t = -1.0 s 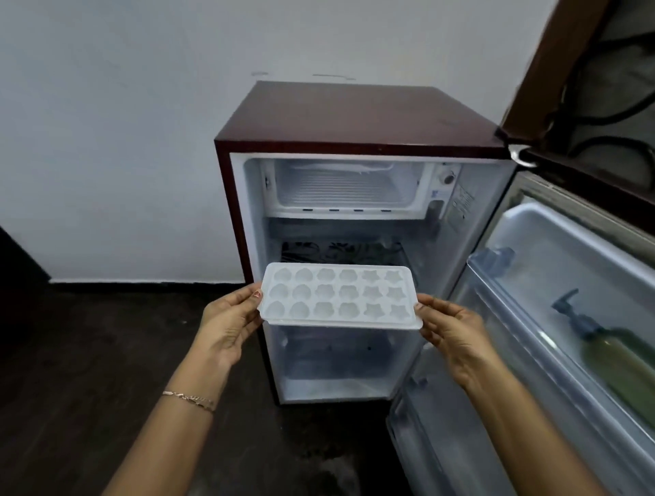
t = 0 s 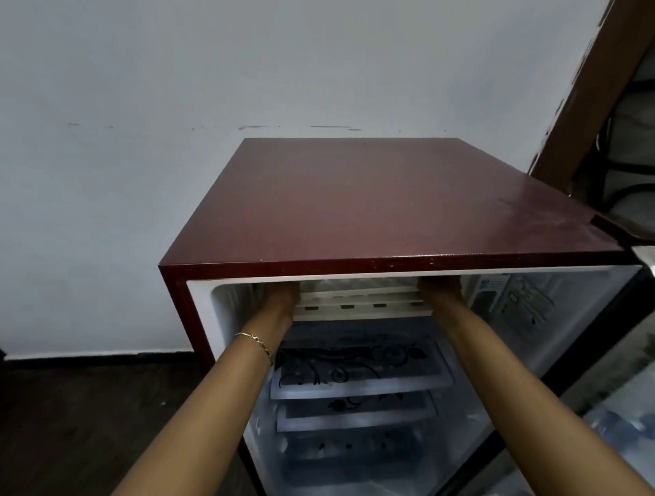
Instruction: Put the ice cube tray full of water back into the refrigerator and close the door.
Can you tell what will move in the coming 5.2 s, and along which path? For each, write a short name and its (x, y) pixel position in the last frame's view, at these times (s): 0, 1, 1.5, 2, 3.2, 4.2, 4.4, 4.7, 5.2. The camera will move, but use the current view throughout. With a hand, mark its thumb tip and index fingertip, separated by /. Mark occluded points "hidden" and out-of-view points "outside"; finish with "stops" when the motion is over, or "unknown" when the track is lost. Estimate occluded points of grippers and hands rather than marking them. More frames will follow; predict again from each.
maroon refrigerator door: (612, 409) (612, 409) (612, 409) hidden hidden outside outside outside (444, 494)
left hand: (300, 272)/(302, 267) (303, 313)/(300, 291) (395, 481)/(398, 429) unknown
right hand: (420, 270)/(419, 268) (431, 313)/(430, 294) (612, 459)/(587, 430) unknown

